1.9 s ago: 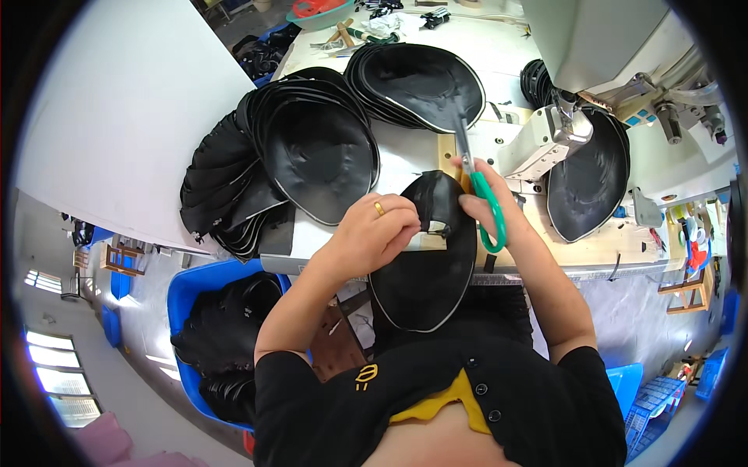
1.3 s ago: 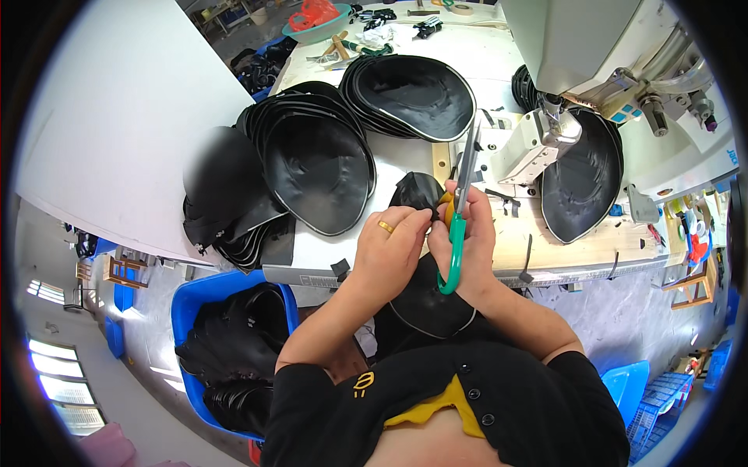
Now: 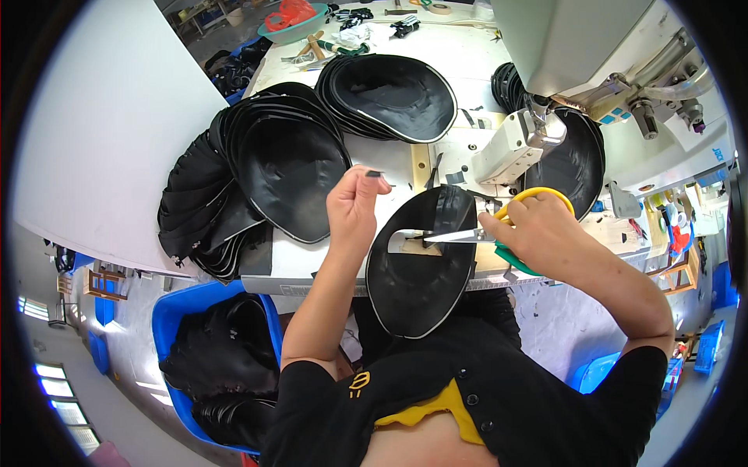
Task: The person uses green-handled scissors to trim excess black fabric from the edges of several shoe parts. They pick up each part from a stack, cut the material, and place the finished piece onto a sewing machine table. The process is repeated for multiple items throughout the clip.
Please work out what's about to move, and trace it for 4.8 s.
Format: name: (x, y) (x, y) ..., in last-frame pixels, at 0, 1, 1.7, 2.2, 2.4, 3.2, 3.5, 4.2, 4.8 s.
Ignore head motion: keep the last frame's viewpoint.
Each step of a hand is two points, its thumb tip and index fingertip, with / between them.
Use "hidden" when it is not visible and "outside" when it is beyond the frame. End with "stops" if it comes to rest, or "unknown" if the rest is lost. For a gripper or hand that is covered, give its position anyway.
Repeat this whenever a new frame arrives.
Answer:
green and yellow handled scissors: (492, 235) (480, 244) (468, 252) (454, 252) (459, 255) (466, 269) (460, 265) (472, 258) (481, 249)
black shoe upper: (421, 266) (402, 262) (398, 269) (396, 269) (396, 269) (409, 274) (412, 277) (419, 273) (422, 270)
left hand: (372, 174)/(384, 188) (318, 240)/(348, 220) (364, 262)/(351, 239) (367, 267)/(350, 247) (370, 271)/(354, 250) (410, 288)/(397, 278) (414, 286)/(403, 273) (412, 281)/(405, 269) (406, 272)/(397, 255)
right hand: (510, 238)/(492, 215) (481, 262)/(477, 219) (472, 264)/(463, 228) (460, 267)/(449, 229) (465, 268)/(451, 232) (479, 272)/(457, 241) (467, 280)/(447, 247) (486, 268)/(464, 233) (481, 270)/(474, 227)

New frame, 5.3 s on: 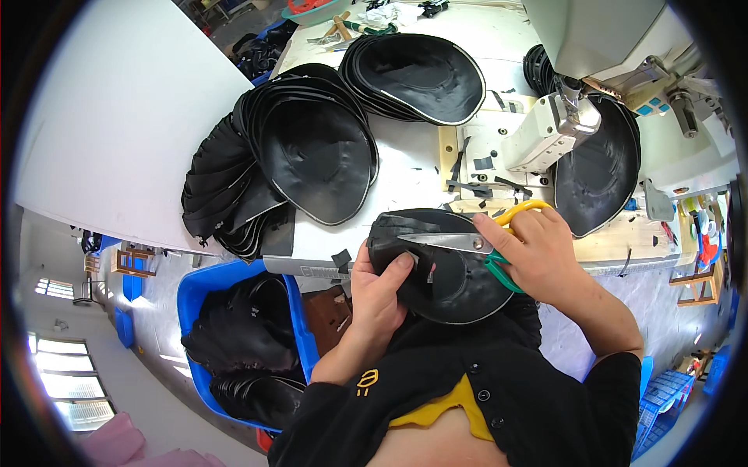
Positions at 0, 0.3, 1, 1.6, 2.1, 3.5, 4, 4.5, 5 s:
green and yellow handled scissors: (485, 244) (494, 251) (487, 264) (489, 265) (490, 263) (473, 252) (485, 243) (538, 220) (523, 237)
black shoe upper: (438, 265) (434, 268) (430, 270) (436, 273) (437, 271) (437, 267) (436, 257) (439, 253) (415, 253)
left hand: (408, 253)/(396, 229) (395, 261)/(385, 237) (400, 263)/(391, 243) (427, 277)/(419, 264) (431, 276)/(422, 262) (408, 259)/(399, 241) (438, 244)/(422, 217) (433, 245)/(425, 226) (387, 232)/(380, 224)
right hand: (498, 256)/(481, 219) (489, 294)/(486, 233) (485, 299)/(480, 246) (489, 297)/(479, 241) (492, 296)/(482, 243) (476, 284)/(469, 231) (454, 271)/(456, 209) (513, 225)/(523, 182) (507, 241)/(511, 204)

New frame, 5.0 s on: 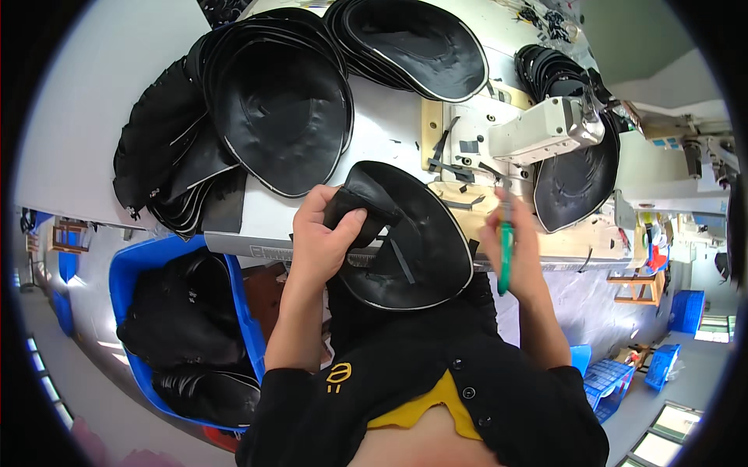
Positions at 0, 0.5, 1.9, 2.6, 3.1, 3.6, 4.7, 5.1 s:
green and yellow handled scissors: (506, 228) (502, 214) (546, 235) (544, 231) (547, 232) (546, 228) (491, 173) (485, 180)
black shoe upper: (403, 238) (383, 212) (436, 235) (445, 34) (439, 64) (437, 51) stops
black shoe upper: (282, 114) (282, 114) (282, 114) (282, 114) (282, 114) (282, 114) (417, 234) (432, 244)
left hand: (362, 210)/(354, 200) (286, 179)/(266, 182) (388, 256)/(374, 227) (415, 68)/(404, 60) (417, 108)/(419, 115) (387, 85)/(376, 88) (412, 174)/(424, 153) (402, 165)/(428, 176)
right hand: (487, 230)/(499, 193) (476, 221)/(493, 182) (528, 232)/(544, 207) (529, 227)/(543, 204) (532, 227)/(545, 203) (534, 225)/(546, 202) (465, 196)/(482, 134) (458, 199)/(473, 152)

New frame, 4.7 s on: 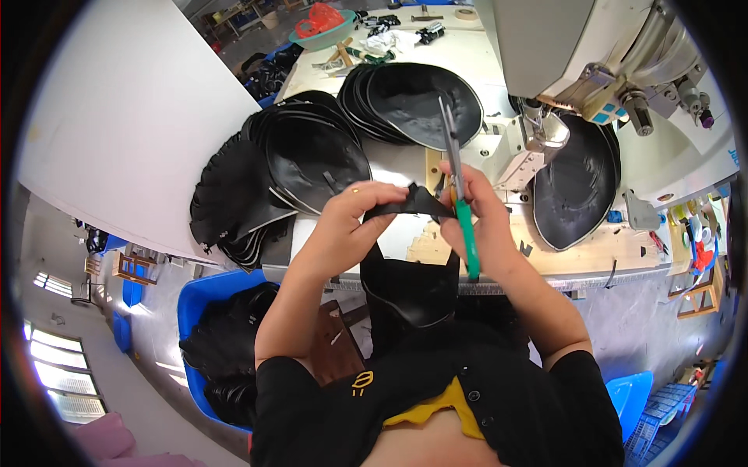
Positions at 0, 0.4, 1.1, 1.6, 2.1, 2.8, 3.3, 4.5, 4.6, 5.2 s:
green and yellow handled scissors: (460, 201) (471, 209) (472, 231) (498, 210) (501, 208) (499, 205) (500, 206) (498, 205) (497, 206) (452, 219)
black shoe upper: (410, 259) (433, 270) (415, 266) (336, 175) (335, 178) (333, 178) hidden hidden hidden hidden
bunch of black shoe uppers: hidden hidden hidden hidden hidden hidden (305, 190) (301, 204) (302, 206) (382, 203)
left hand: (391, 212)/(399, 195) (396, 207)/(422, 213) (390, 221)/(382, 200) (282, 138)/(266, 126) (273, 147)/(271, 134) (274, 145)/(272, 130) (277, 200)/(262, 199) (262, 132)/(286, 129) (270, 130)/(292, 126) (354, 154)/(342, 142)
right hand: (444, 224)/(444, 171) (450, 229)/(456, 186) (457, 236)/(461, 199) (481, 211)/(493, 186) (484, 208)/(495, 184) (484, 207)/(492, 182) (484, 210)/(493, 184) (475, 213)/(488, 184) (473, 215)/(487, 185) (421, 242)/(434, 190)

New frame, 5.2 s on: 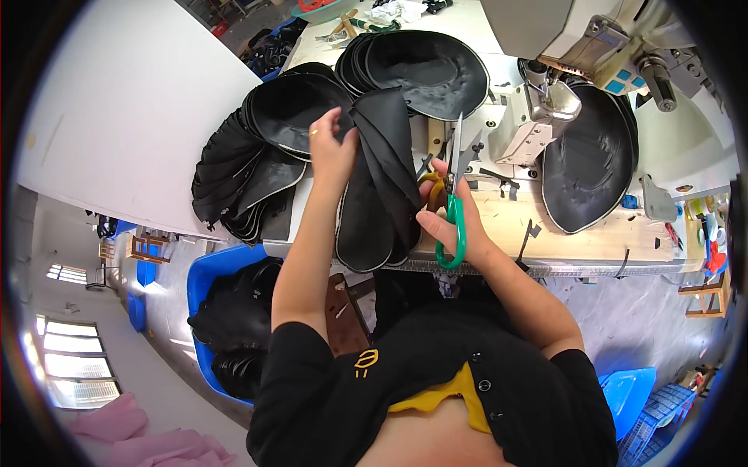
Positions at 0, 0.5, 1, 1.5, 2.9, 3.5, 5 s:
green and yellow handled scissors: (451, 195) (413, 199) (396, 181) (413, 177) (549, 239) (644, 285) (616, 163)
black shoe upper: hidden hidden hidden hidden (475, 234) (575, 254) (595, 152)
bunch of black shoe uppers: (379, 177) (367, 182) (350, 185) (339, 209) (430, 97) (438, 92) (434, 78)
left hand: (351, 127)/(338, 115) (345, 170)/(355, 152) (319, 159)/(335, 148) (292, 182)/(299, 163) (400, 10)/(385, 18) (405, 36)/(397, 32) (561, 183)/(568, 156)
right hand: (418, 219)/(432, 164) (385, 228)/(392, 167) (360, 224)/(387, 144) (385, 200)/(391, 153) (522, 249)/(541, 208) (622, 294)/(638, 248) (608, 155)/(635, 149)

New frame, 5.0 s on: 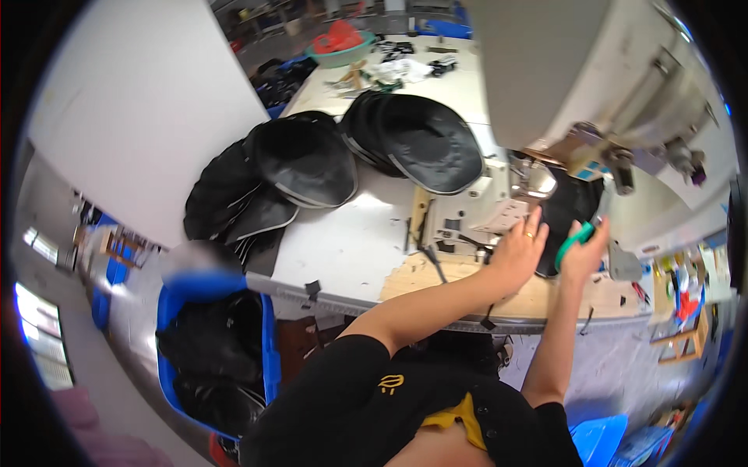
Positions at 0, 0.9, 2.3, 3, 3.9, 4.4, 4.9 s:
green and yellow handled scissors: (586, 231) (610, 297) (595, 321) (583, 321) (592, 312) stops
black shoe upper: (566, 222) (554, 236) stops
black shoe upper: (305, 163) (309, 163) (496, 292) (442, 239) (434, 139) stops
stack of black shoe uppers: (303, 160) (303, 160) (303, 160) (303, 160) (303, 160) (297, 161) (310, 198)
left hand: (531, 250)/(541, 226) (262, 140)/(262, 130) (462, 234)/(490, 222) (410, 162)/(424, 154) (386, 101)/(375, 92) (330, 142)/(310, 135) (350, 193)/(328, 178)
right hand: (579, 224)/(605, 217) (605, 282)/(627, 280) (589, 315)/(600, 304) (589, 305)/(600, 298) (591, 302)/(601, 294) stops

